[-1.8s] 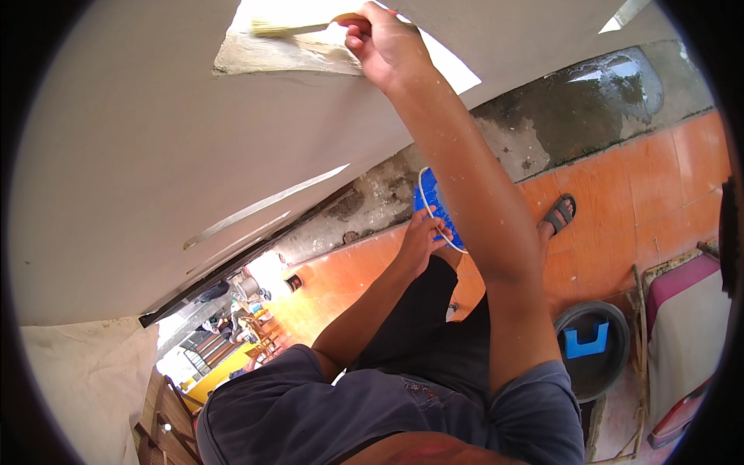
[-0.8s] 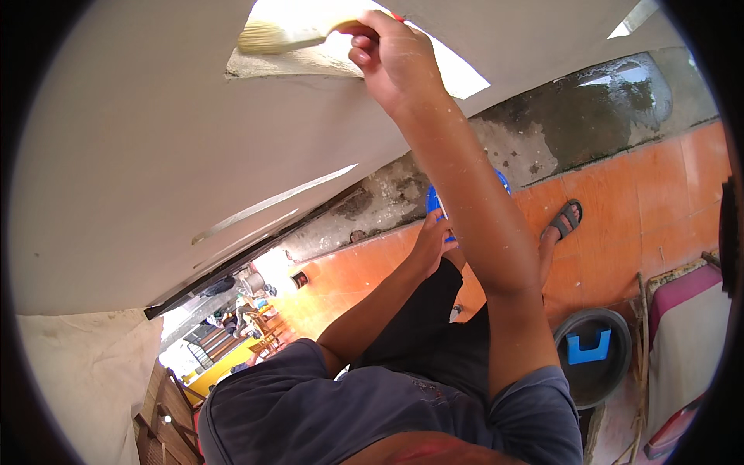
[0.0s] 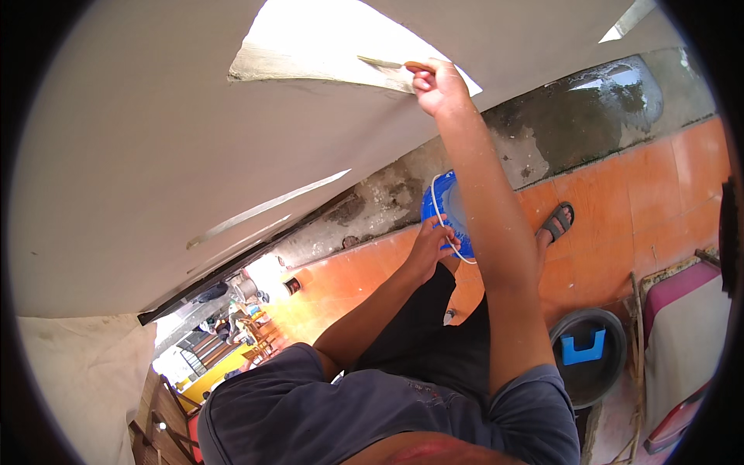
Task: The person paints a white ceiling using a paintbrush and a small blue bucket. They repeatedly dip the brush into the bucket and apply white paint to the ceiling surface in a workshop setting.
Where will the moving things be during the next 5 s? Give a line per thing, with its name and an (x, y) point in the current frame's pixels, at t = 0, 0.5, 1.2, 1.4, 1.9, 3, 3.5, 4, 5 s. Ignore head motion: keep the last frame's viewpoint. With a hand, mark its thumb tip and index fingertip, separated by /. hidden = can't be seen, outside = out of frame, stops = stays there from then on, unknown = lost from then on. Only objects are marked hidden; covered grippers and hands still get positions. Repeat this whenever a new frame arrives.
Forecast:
wooden paintbrush with red tip: (396, 65) (376, 51) (426, 91) (463, 103) (419, 83) (405, 77) (433, 75) (347, 62) (398, 65)
right hand: (417, 57)/(411, 55) (414, 48)/(410, 49) (449, 77)/(447, 79) (478, 89)/(476, 92) (448, 74)/(446, 75) (441, 72)/(438, 73) (469, 77)/(465, 80) (397, 58)/(393, 61) (432, 60)/(425, 59)

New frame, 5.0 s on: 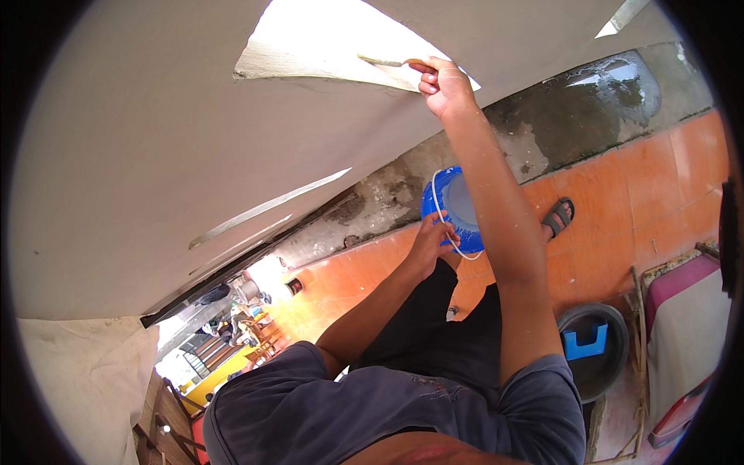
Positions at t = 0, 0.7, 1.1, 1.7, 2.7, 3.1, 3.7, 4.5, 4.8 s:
wooden paintbrush with red tip: (396, 63) (438, 80) (405, 63) (438, 82) (467, 93) (435, 86) (452, 78) (460, 93) (471, 94)
right hand: (430, 58)/(423, 57) (456, 75)/(454, 75) (432, 63)/(429, 63) (457, 81)/(455, 80) (483, 85)/(481, 86) (458, 85)/(453, 86) (469, 84)/(469, 84) (478, 87)/(475, 88) (477, 89)/(479, 91)

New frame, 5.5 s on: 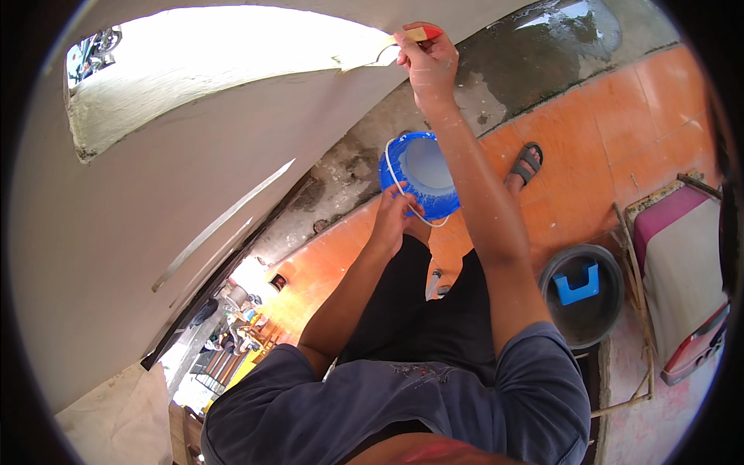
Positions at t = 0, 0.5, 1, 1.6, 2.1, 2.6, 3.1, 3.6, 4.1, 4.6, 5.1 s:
wooden paintbrush with red tip: (387, 43) (441, 57) (486, 145) (484, 113) (491, 113) (495, 136) (489, 140) (495, 141) (436, 72) (388, 55) (419, 55)
small blue bucket with white handle: (421, 176) (429, 165) (458, 140) (477, 128) (467, 127) (462, 129) (458, 133) (453, 134) (427, 148) (413, 159) (422, 155)
left hand: (408, 194)/(405, 184) (413, 182)/(409, 171) (450, 161)/(450, 151) (481, 153)/(481, 137) (472, 154)/(470, 137) (463, 156)/(459, 138) (451, 157)/(450, 140) (443, 157)/(442, 141) (412, 174)/(412, 158) (396, 188)/(396, 171) (405, 188)/(405, 170)
right hand: (399, 37)/(404, 34) (456, 54)/(462, 55) (492, 151)/(496, 142) (487, 119)/(486, 111) (496, 115)/(497, 109) (500, 138)/(502, 134) (494, 141)/(494, 137) (514, 139)/(509, 141) (453, 73)/(449, 71) (390, 54)/(392, 51) (425, 51)/(424, 56)

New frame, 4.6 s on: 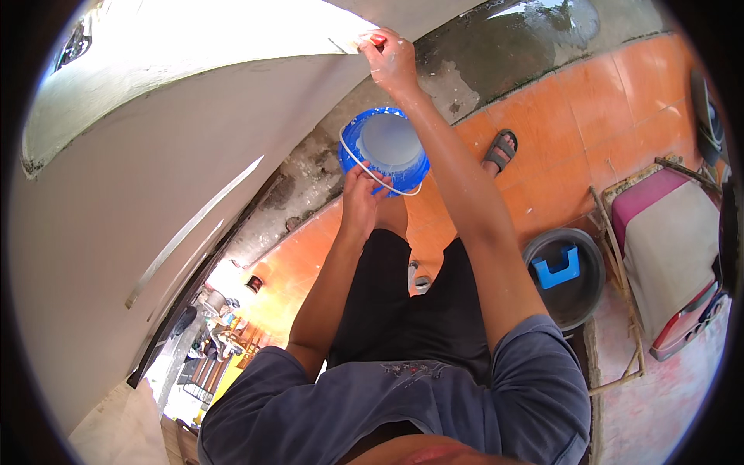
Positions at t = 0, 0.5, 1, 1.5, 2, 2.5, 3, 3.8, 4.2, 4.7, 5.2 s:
wooden paintbrush with red tip: (359, 42) (391, 42) (346, 24) (371, 48) (376, 48) (363, 39) (378, 46) (348, 38) (380, 38) (380, 37) (351, 39)
right hand: (362, 40)/(364, 37) (398, 38)/(397, 43) (372, 17)/(361, 22) (371, 44)/(375, 44) (389, 37)/(384, 41) (385, 29)/(378, 30) (383, 41)/(381, 42) (370, 32)/(368, 36) (378, 36)/(381, 33) (376, 41)/(381, 37) (357, 39)/(361, 41)

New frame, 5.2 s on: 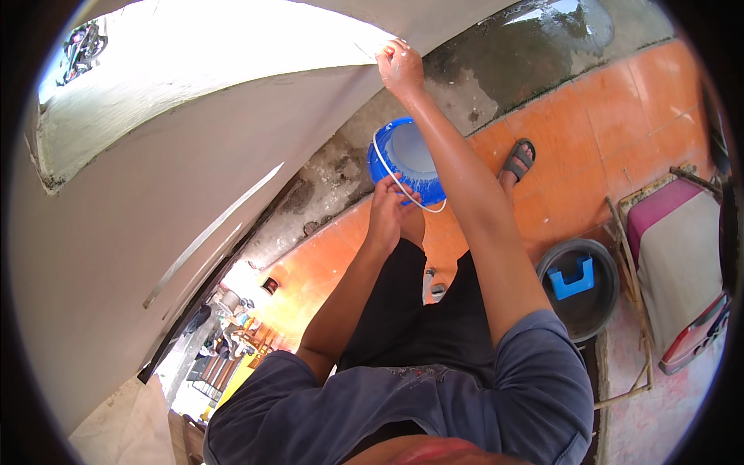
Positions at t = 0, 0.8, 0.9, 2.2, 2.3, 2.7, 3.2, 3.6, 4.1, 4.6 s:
wooden paintbrush with red tip: (372, 49) (355, 49) (352, 48) (358, 43) (357, 42) (362, 34) (366, 55) (387, 53) (299, 38) (357, 54)
small blue bucket with white handle: (407, 162) (409, 166) (409, 166) (406, 166) (405, 167) (409, 169) (414, 169) (422, 168) (411, 174) (418, 170)
right hand: (378, 49)/(382, 50) (357, 49)/(363, 46) (355, 49)/(361, 44) (365, 46)/(370, 48) (361, 44)/(365, 46) (361, 33)/(355, 36) (394, 40)/(385, 46) (390, 46)/(395, 46) (356, 13)/(342, 20) (355, 49)/(360, 50)

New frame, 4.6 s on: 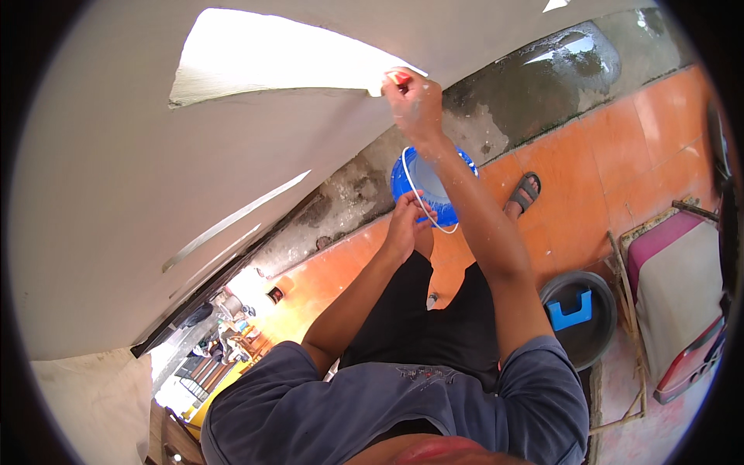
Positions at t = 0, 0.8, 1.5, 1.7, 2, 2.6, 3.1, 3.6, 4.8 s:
wooden paintbrush with red tip: (388, 81) (422, 82) (345, 64) (409, 80) (428, 82) (298, 57) (378, 77) (401, 88) (428, 87)
right hand: (387, 77)/(391, 78) (431, 72)/(428, 77) (384, 44)/(374, 51) (425, 68)/(419, 75) (426, 82)/(429, 80) (303, 50)/(316, 50) (404, 60)/(397, 64) (422, 81)/(415, 83) (437, 82)/(438, 84)

